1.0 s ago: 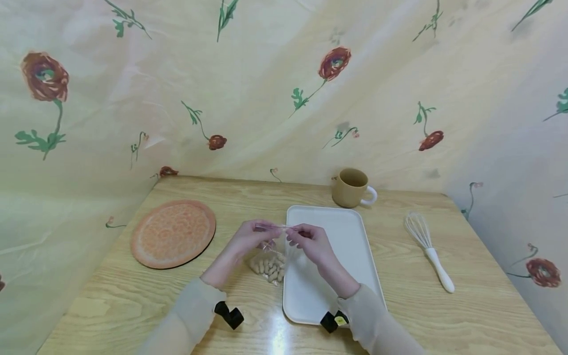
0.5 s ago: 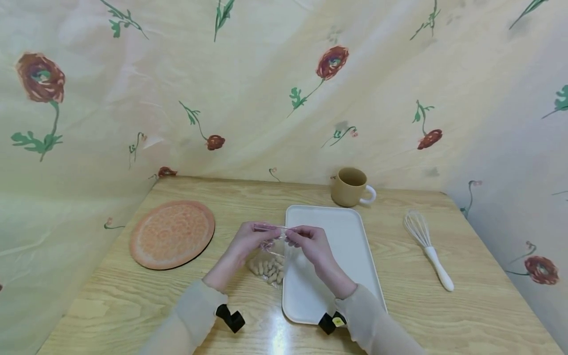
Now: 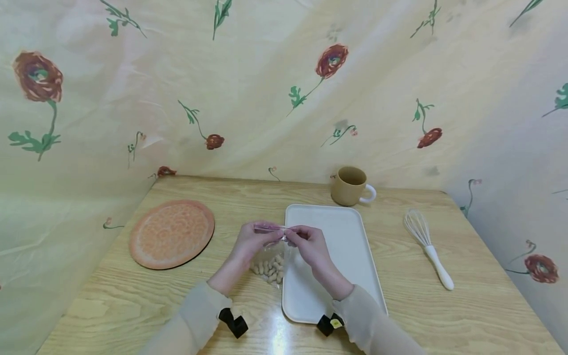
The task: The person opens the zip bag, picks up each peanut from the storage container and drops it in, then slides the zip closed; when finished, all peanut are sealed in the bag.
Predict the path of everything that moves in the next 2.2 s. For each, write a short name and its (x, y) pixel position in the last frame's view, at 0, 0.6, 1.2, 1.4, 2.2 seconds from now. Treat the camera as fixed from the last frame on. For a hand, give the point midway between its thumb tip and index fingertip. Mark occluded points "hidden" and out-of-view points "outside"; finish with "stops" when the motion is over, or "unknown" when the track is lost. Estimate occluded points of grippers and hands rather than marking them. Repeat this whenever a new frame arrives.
left hand: (290, 230) (291, 230) (288, 229) (285, 228) (271, 226)

